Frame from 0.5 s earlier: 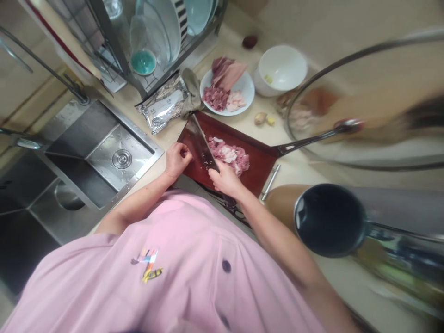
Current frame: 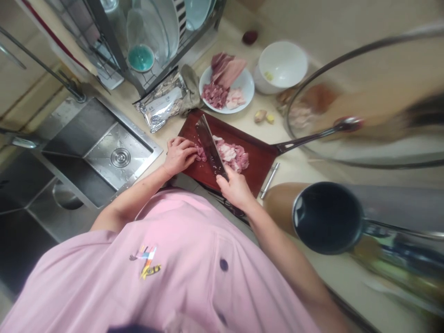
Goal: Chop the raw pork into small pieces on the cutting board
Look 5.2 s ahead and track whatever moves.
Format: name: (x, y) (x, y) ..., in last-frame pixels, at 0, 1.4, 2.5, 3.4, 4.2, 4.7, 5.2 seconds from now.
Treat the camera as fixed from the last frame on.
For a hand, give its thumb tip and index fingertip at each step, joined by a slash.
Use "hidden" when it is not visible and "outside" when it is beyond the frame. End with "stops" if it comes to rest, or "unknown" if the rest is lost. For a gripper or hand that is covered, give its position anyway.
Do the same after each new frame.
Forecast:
steel kitchen cleaver: (210, 146) (189, 149) (196, 159) hidden (193, 148) (198, 144) (200, 156)
small strip of raw pork: (199, 154) (182, 153) (183, 154) (191, 151) (187, 152) stops
left hand: (196, 154)/(196, 151) (187, 153)/(184, 153) (184, 153)/(183, 153) (192, 148)/(192, 146) (192, 152)/(190, 152) stops
right hand: (219, 176)/(214, 167) (205, 178)/(199, 169) (210, 187)/(204, 178) unknown

